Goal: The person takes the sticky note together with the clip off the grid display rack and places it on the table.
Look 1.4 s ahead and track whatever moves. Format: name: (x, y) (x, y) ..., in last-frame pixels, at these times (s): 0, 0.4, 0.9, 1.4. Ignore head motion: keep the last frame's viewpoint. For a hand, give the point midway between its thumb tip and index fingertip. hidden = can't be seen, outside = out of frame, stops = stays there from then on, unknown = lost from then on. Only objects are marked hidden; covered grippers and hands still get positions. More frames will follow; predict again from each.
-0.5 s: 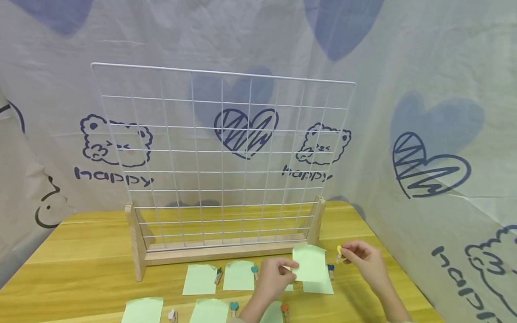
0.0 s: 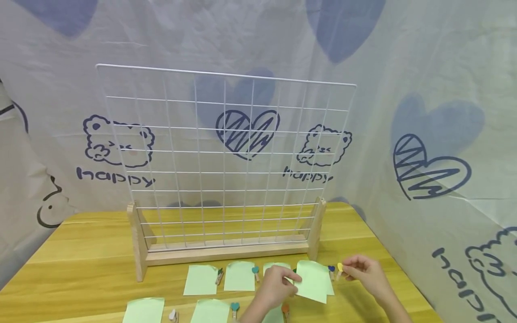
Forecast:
light green sticky note: (312, 282) (313, 293) (313, 303) (316, 308)
wooden clip with yellow top: (338, 271) (340, 288) (340, 303) (341, 311)
left hand: (295, 280) (297, 289) (299, 299) (300, 308)
right hand: (336, 261) (336, 276) (336, 289) (335, 296)

